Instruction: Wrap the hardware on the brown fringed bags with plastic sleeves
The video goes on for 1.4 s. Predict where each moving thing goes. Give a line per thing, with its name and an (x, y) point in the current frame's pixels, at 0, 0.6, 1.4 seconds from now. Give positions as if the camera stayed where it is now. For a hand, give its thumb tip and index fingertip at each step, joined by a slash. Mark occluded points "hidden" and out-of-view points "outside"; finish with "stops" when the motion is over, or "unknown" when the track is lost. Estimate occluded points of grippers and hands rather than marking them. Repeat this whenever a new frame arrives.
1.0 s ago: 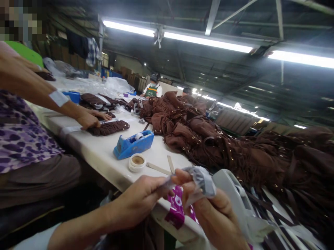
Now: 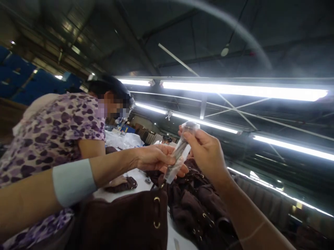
brown fringed bag: (128, 222) (134, 229) outside
translucent plastic strap sleeve: (182, 147) (177, 169) outside
left hand: (181, 165)/(184, 162) (165, 189)/(175, 184) outside
right hand: (184, 133)/(179, 130) (186, 166)/(178, 169) outside

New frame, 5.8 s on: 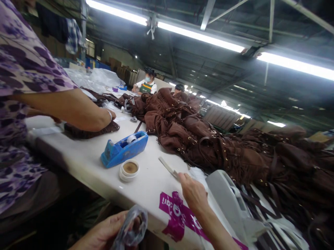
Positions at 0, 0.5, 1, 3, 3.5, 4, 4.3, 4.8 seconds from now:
translucent plastic strap sleeve: hidden (130, 227) hidden outside outside outside outside outside
thin cardboard strip: (169, 167) (159, 208) (163, 208) (147, 239) (149, 242) (152, 247) outside (148, 240)
right hand: (175, 176)/(173, 180) (172, 206)/(164, 209) (166, 212)/(166, 218) unknown

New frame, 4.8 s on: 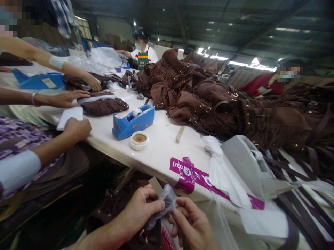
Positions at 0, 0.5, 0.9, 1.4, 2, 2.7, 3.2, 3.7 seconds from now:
brown fringed bag: (115, 212) (115, 211) (116, 208) (115, 209) (117, 209) (120, 203) (122, 201) (123, 196)
translucent plastic strap sleeve: (165, 203) (166, 206) (165, 209) (162, 207) (161, 207) (157, 215) (154, 221) (152, 215)
thin cardboard strip: (159, 190) (160, 192) (165, 197) (163, 199) (165, 217) (166, 222) (162, 215) (164, 209)
left hand: (167, 205)/(165, 208) (163, 212)/(166, 214) (165, 210)/(169, 218) (162, 211)/(163, 217) (164, 212)/(159, 223) (163, 218)/(159, 223) (161, 213)/(159, 214) (160, 208)/(160, 213)
right hand: (172, 209)/(170, 211) (180, 225)/(170, 225) (171, 211)/(169, 217) (167, 208)/(169, 215) (167, 214)/(163, 214) (166, 222)/(161, 222) (165, 219)/(159, 214) (167, 212)/(163, 213)

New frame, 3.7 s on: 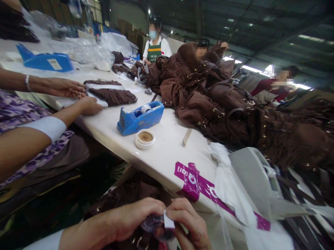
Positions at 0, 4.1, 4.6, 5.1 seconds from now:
brown fringed bag: (125, 198) (121, 201) (122, 200) (120, 204)
translucent plastic strap sleeve: (156, 224) (167, 206) (171, 209) (169, 218)
thin cardboard strip: (169, 219) (187, 148) stops
thin cardboard strip: hidden hidden (171, 194) (174, 204)
left hand: (165, 218)/(163, 223) (171, 212)/(169, 206) (174, 207)/(169, 215) (171, 216)/(165, 225)

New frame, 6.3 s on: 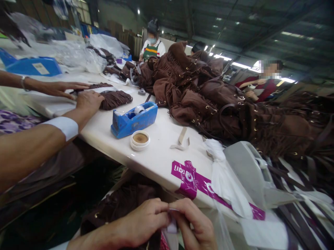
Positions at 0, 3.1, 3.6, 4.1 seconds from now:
brown fringed bag: (117, 208) hidden hidden (134, 196)
translucent plastic strap sleeve: (170, 224) hidden hidden (177, 209)
right hand: (175, 212)/(169, 217) (268, 163)/(268, 166) unknown

